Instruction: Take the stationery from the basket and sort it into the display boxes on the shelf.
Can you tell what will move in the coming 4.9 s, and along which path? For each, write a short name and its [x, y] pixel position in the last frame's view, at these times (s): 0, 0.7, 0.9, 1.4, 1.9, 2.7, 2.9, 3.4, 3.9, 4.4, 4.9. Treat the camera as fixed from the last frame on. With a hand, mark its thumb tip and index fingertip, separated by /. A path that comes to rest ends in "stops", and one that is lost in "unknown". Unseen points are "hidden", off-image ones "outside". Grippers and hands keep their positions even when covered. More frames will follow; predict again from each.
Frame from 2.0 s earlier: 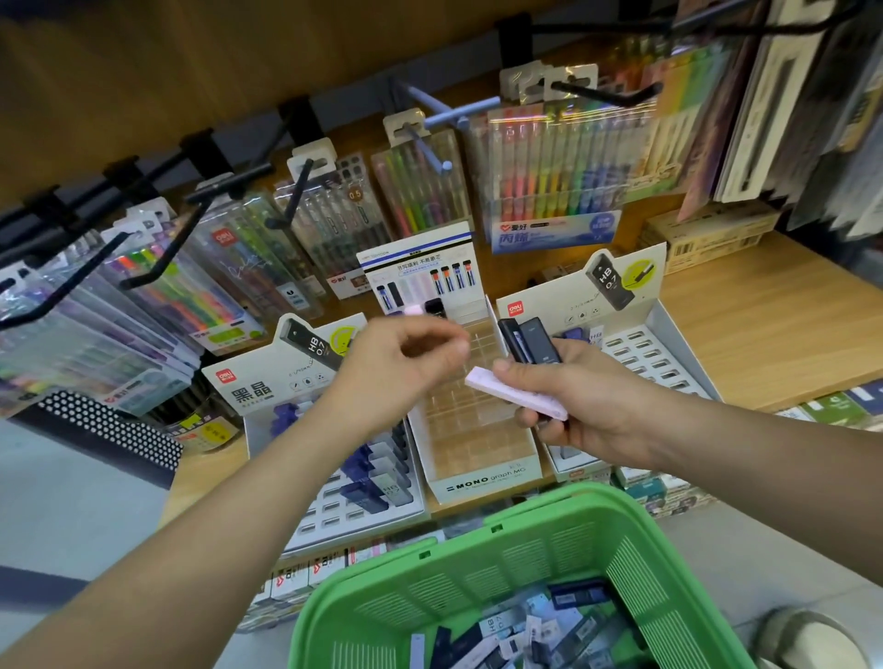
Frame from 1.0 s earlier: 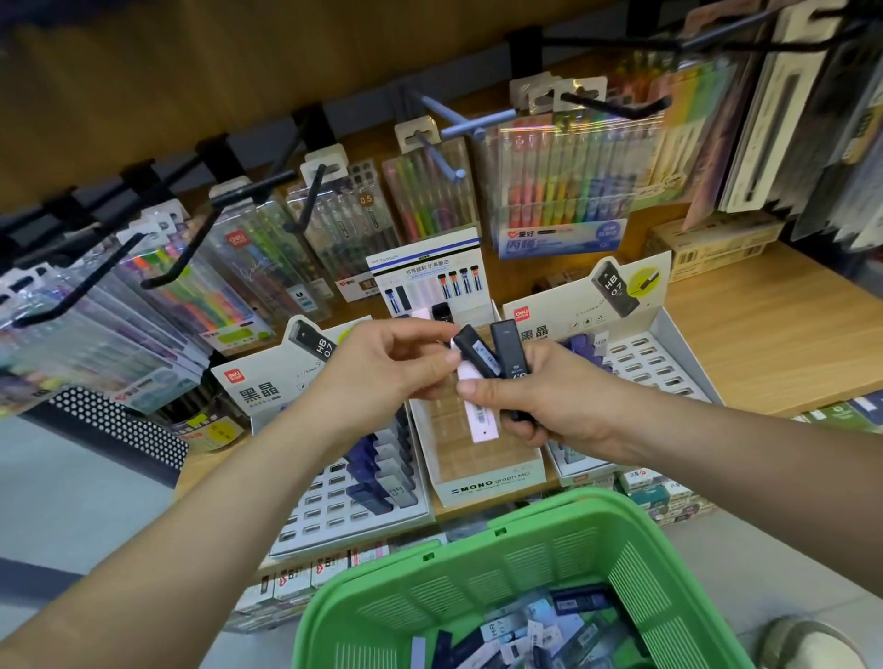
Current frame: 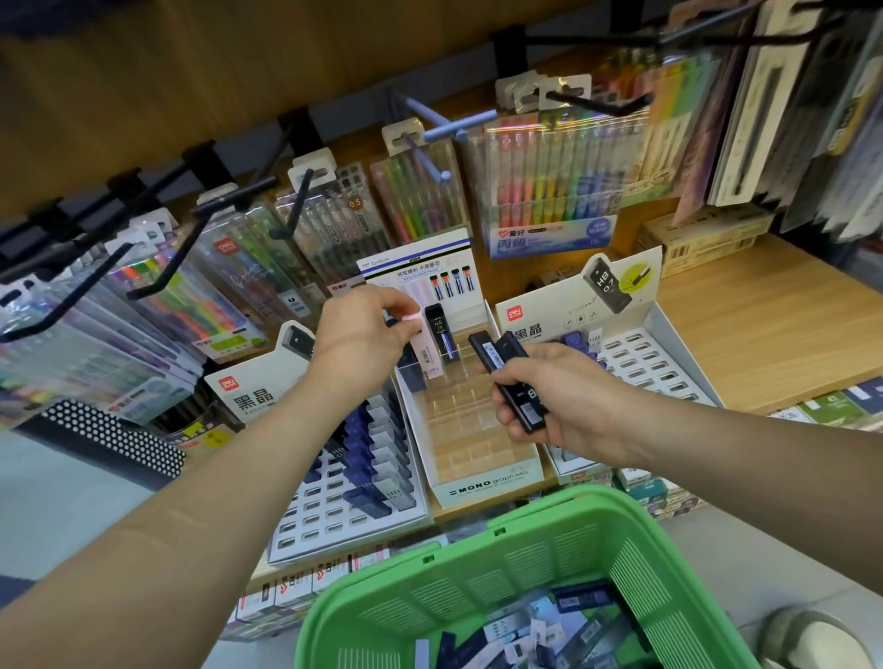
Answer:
black lead refill case: [491, 361] [472, 368] [469, 390] [440, 378] [288, 401] [340, 457] [348, 459] hidden hidden hidden [331, 440]
black lead refill case: [521, 378] [512, 372] [507, 372] [479, 364] [437, 398] [441, 433] [438, 433] [413, 428] [417, 416] [496, 452] [578, 387]
left hand: [416, 313]/[412, 303] [424, 329]/[444, 299] [452, 397]/[478, 360] [446, 409]/[424, 325] [255, 387]/[266, 377] [315, 448]/[330, 428] [328, 452]/[330, 435] [392, 441]/[399, 403] [396, 410]/[389, 424] [478, 450]/[467, 428] [573, 360]/[569, 352]
right hand: [488, 374]/[475, 371] [478, 394]/[473, 386] [471, 397]/[468, 395] [446, 392]/[444, 377] [411, 392]/[394, 401] [417, 431]/[399, 425] [417, 440]/[401, 426] [401, 436]/[405, 414] [403, 409]/[403, 405] [487, 432]/[474, 455] [644, 401]/[632, 393]

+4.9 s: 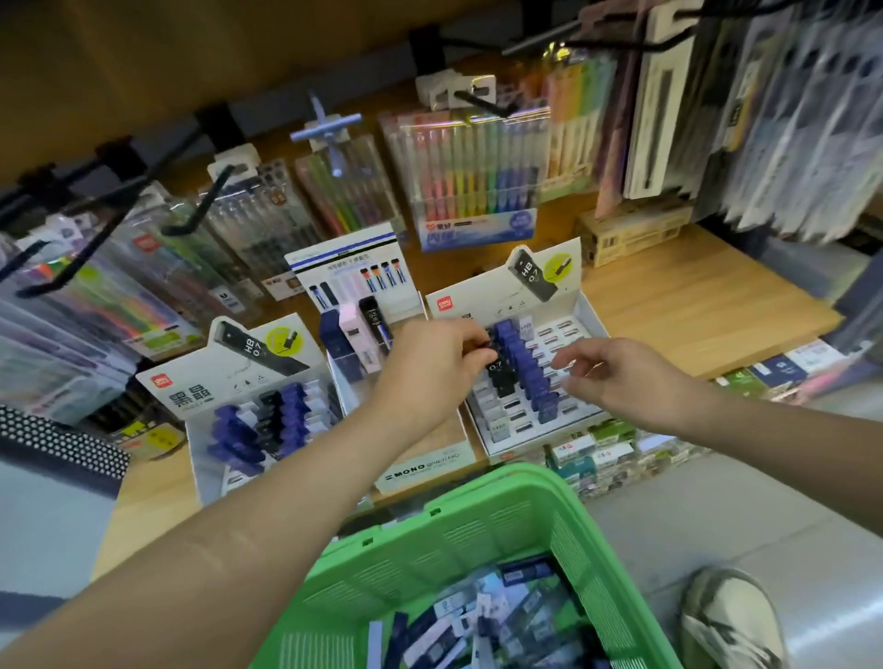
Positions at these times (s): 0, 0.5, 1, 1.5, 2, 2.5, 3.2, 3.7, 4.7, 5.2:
black lead refill case: [499, 372] [506, 389] [514, 391] [511, 390] [511, 390] [511, 390] [511, 390] [511, 390] hidden hidden
navy lead refill case: hidden hidden hidden hidden hidden hidden hidden [439, 579] [273, 374] [153, 459]
lavender lead refill case: hidden hidden hidden hidden hidden hidden hidden [433, 652] [320, 434] [306, 433]
bunch of translucent grey lead cases: hidden hidden hidden hidden hidden hidden [527, 663] [484, 615] [368, 435] [337, 445]
left hand: [493, 347]/[491, 339] [506, 367]/[501, 357] [522, 362]/[518, 359] [483, 361]/[498, 354] outside/[438, 643] outside/[403, 653] outside [439, 605]/[442, 643] [264, 408]/[276, 396] [138, 447]/[128, 438]
right hand: [562, 384]/[553, 376] [560, 392]/[542, 384] [554, 399]/[554, 395] [559, 380]/[538, 382] [547, 622]/[520, 598] outside/[525, 627] outside [428, 588]/[438, 602] [276, 397]/[293, 414] [250, 405]/[266, 426]

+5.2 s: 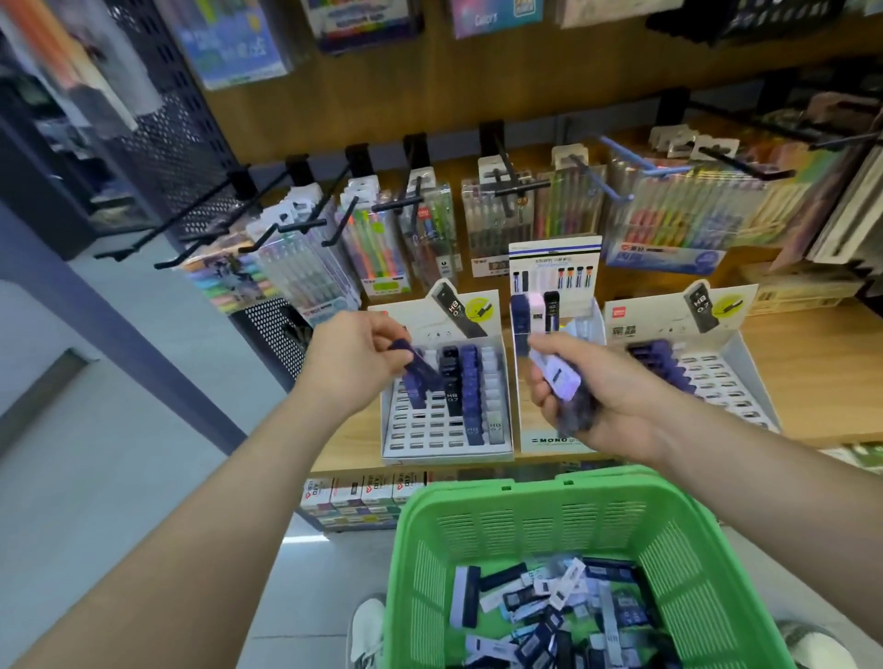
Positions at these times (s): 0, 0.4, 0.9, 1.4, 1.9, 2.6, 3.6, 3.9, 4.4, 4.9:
navy lead refill case: [417, 366] [401, 385] [409, 398] [444, 369] [522, 312] [527, 313] [531, 350] [544, 354] [536, 356] [528, 358]
lavender lead refill case: [556, 372] [527, 374] [526, 373] [536, 370] [593, 356] [631, 320] [604, 337] [596, 341] [620, 331] [621, 329]
bunch of translucent grey lead cases: [579, 386] [555, 388] [556, 388] [570, 390] [620, 372] [656, 339] [646, 353] [641, 356] [664, 347] [662, 349]
left hand: [406, 355]/[408, 346] [391, 381]/[400, 376] [401, 397]/[409, 391] [416, 351]/[435, 343] [490, 302]/[505, 293] [513, 291]/[521, 280] [516, 330]/[525, 330] [525, 340]/[537, 329] [542, 345]/[554, 332] [525, 343]/[527, 337]
right hand: [516, 344]/[528, 361] [512, 354]/[499, 369] [514, 358]/[503, 361] [525, 363]/[510, 369] [575, 356]/[569, 354] [614, 314]/[612, 316] [600, 333]/[591, 329] [592, 339]/[583, 335] [617, 331]/[606, 323] [614, 334]/[610, 326]

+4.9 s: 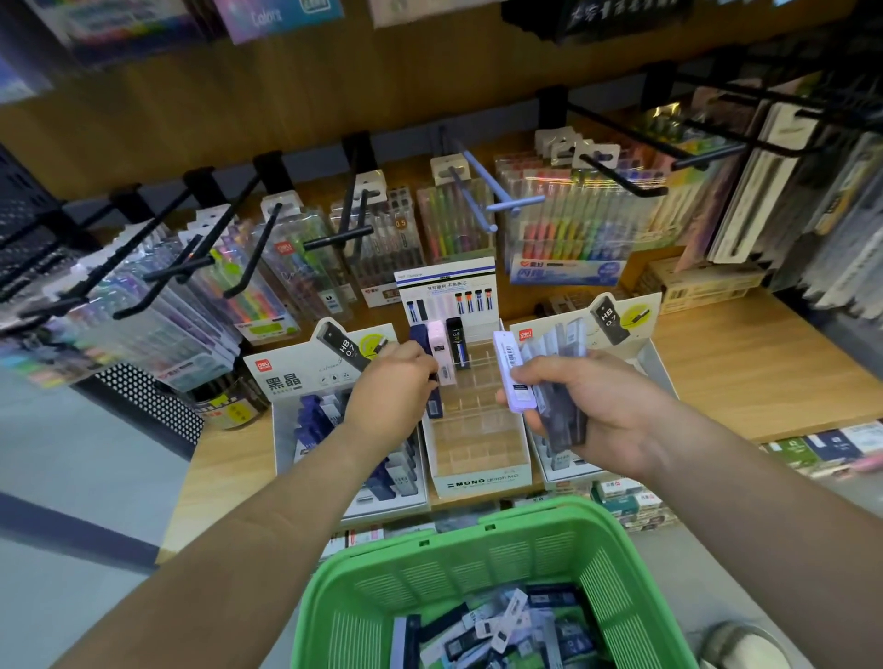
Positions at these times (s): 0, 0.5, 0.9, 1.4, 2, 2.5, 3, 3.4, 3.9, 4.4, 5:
lavender lead refill case: [513, 371] [489, 403] [467, 376] [466, 402] [442, 383] [451, 393] [450, 399] [449, 400] [451, 396] [447, 383] [447, 383]
translucent grey lead case: hidden hidden hidden hidden hidden [525, 371] [526, 366] [522, 367] [512, 369] [466, 411] [324, 441]
bunch of translucent grey lead cases: [557, 390] [541, 405] [524, 396] [522, 415] [549, 385] [558, 382] [560, 382] [556, 380] [557, 381] [534, 419] [467, 444]
left hand: [430, 378]/[433, 371] [461, 401]/[474, 369] [477, 401]/[455, 356] [428, 378]/[430, 373] [441, 367]/[442, 369] [453, 372]/[459, 361] [456, 371]/[465, 365] [460, 380]/[431, 383] [457, 356]/[450, 356] [445, 385]/[447, 393] [310, 430]/[308, 434]
right hand: [505, 378]/[504, 366] [480, 388]/[482, 386] [459, 380]/[465, 377] [465, 398]/[456, 410] [512, 364]/[508, 361] [512, 358]/[502, 360] [513, 358]/[509, 363] [508, 355]/[503, 361] [504, 369]/[507, 356] [480, 396]/[471, 404] [425, 450]/[429, 435]

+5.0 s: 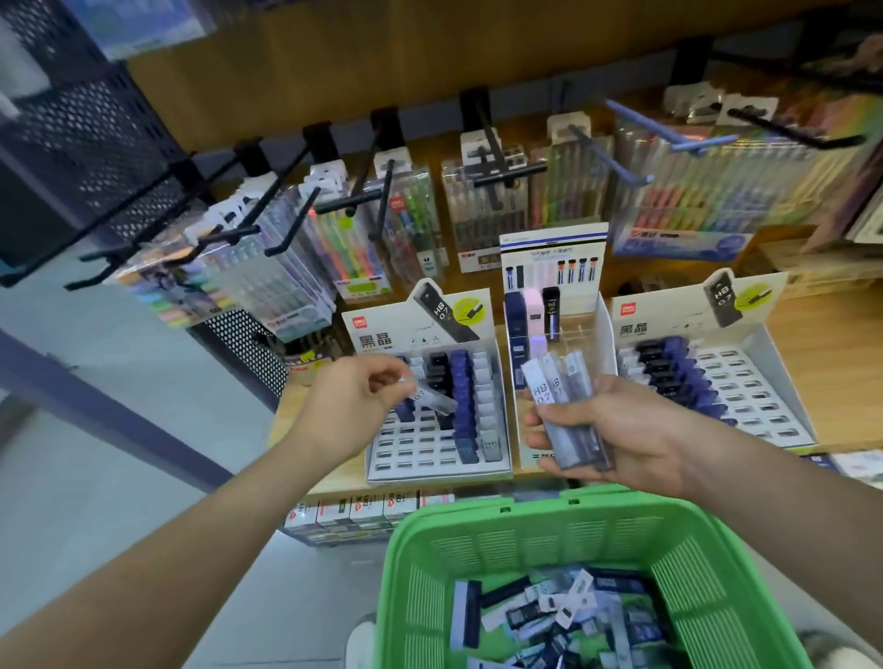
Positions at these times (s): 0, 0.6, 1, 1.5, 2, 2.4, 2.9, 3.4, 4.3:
translucent grey lead case: [426, 396] [541, 400] [663, 344] [725, 347] [719, 352] hidden hidden hidden hidden
translucent grey lead case: [544, 393] [554, 381] [682, 346] [786, 375] [778, 380] [759, 373] [604, 382] [411, 396] [420, 390]
translucent grey lead case: hidden [575, 376] [710, 344] [826, 380] [823, 386] [825, 381] [745, 371] [584, 392] [547, 391]
translucent grey lead case: hidden [592, 374] [731, 350] [849, 387] [845, 397] [851, 391] [772, 372] [609, 377] [575, 377]
left hand: [412, 385]/[413, 388] [529, 375]/[529, 374] [628, 320]/[643, 318] [713, 332]/[709, 334] [710, 334]/[706, 337] [748, 336]/[758, 323] [574, 359]/[593, 351] [392, 371]/[400, 364] [396, 371]/[426, 365]
right hand: [533, 413]/[530, 400] [537, 404]/[532, 394] [675, 364]/[665, 370] [772, 382]/[775, 380] [772, 383]/[777, 379] [764, 388]/[766, 379] [724, 399]/[701, 373] [569, 388]/[564, 390] [538, 396]/[530, 400]

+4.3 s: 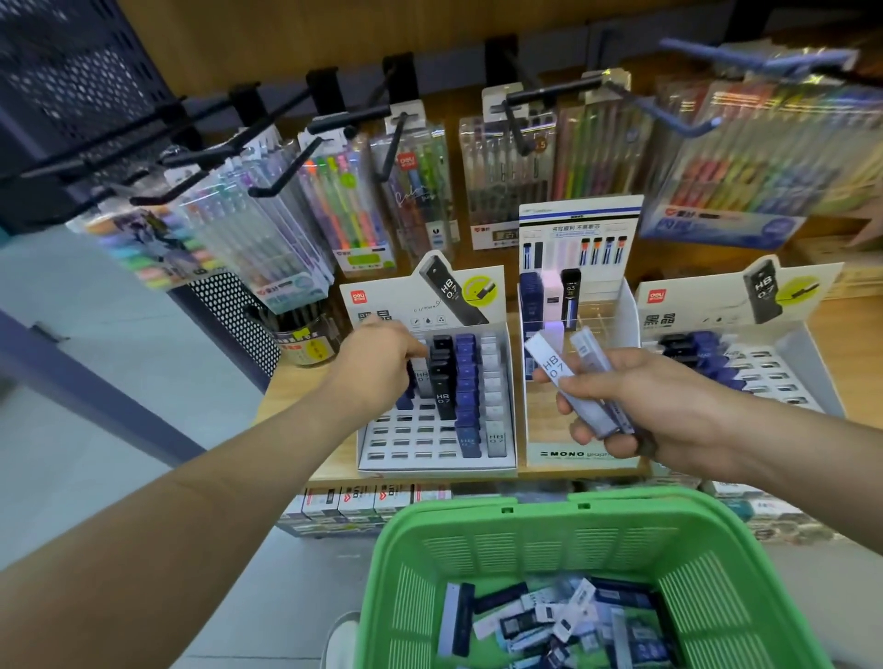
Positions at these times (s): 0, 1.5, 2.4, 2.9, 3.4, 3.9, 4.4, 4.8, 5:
translucent grey lead case: [566, 379] [419, 388] hidden hidden [417, 380] stops
translucent grey lead case: [597, 366] [584, 402] [565, 398] [521, 384] [415, 389] stops
left hand: [396, 352]/[429, 348] [410, 370]/[421, 363] [528, 378]/[551, 349] [482, 351]/[487, 347] [403, 374]/[403, 368] [412, 379]/[417, 375] [486, 518]/[489, 522] outside outside/[513, 641]
right hand: [554, 385]/[545, 390] [552, 375]/[534, 393] [551, 384]/[533, 412] [525, 374]/[513, 417] [518, 435]/[487, 399] [512, 441]/[476, 399] [595, 527]/[574, 527] outside outside/[625, 666]

